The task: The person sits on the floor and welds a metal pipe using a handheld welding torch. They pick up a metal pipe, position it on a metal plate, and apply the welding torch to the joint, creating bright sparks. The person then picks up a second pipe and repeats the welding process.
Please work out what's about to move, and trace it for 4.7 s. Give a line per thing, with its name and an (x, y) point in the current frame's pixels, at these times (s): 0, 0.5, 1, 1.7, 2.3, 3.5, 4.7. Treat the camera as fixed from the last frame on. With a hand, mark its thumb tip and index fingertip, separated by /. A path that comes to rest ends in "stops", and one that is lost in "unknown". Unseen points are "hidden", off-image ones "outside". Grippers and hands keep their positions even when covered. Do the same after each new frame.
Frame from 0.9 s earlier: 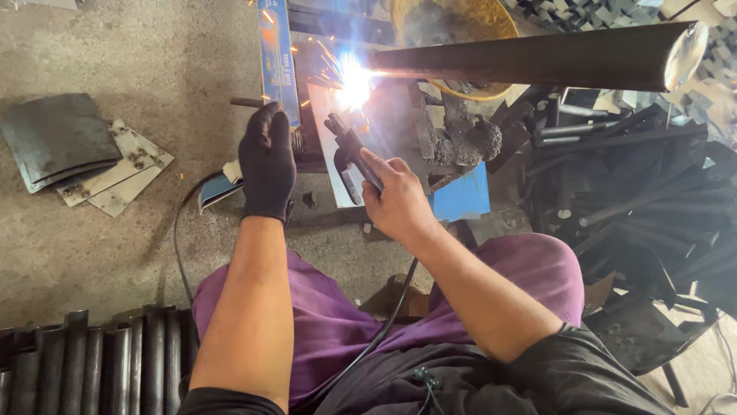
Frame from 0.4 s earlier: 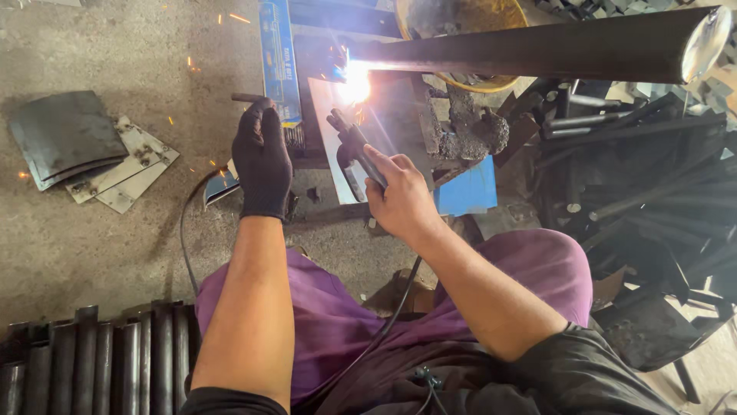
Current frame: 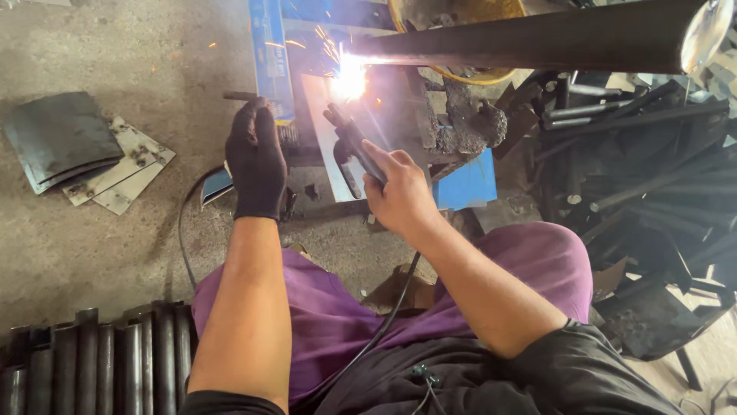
black handheld welding torch: (355, 142) (354, 140) (353, 141) (353, 144) (353, 146) (355, 150) (362, 160)
left hand: (266, 112)/(264, 102) (278, 114)/(277, 103) (280, 117)/(278, 108) (278, 117)/(275, 107) (276, 116)/(273, 105) (264, 112)/(262, 101) (263, 113)/(261, 103)
right hand: (367, 179)/(364, 142) (367, 179)/(365, 141) (367, 180)/(365, 140) (368, 182)/(365, 144) (368, 184)/(366, 147) (371, 177)/(358, 155) (385, 187)/(380, 155)

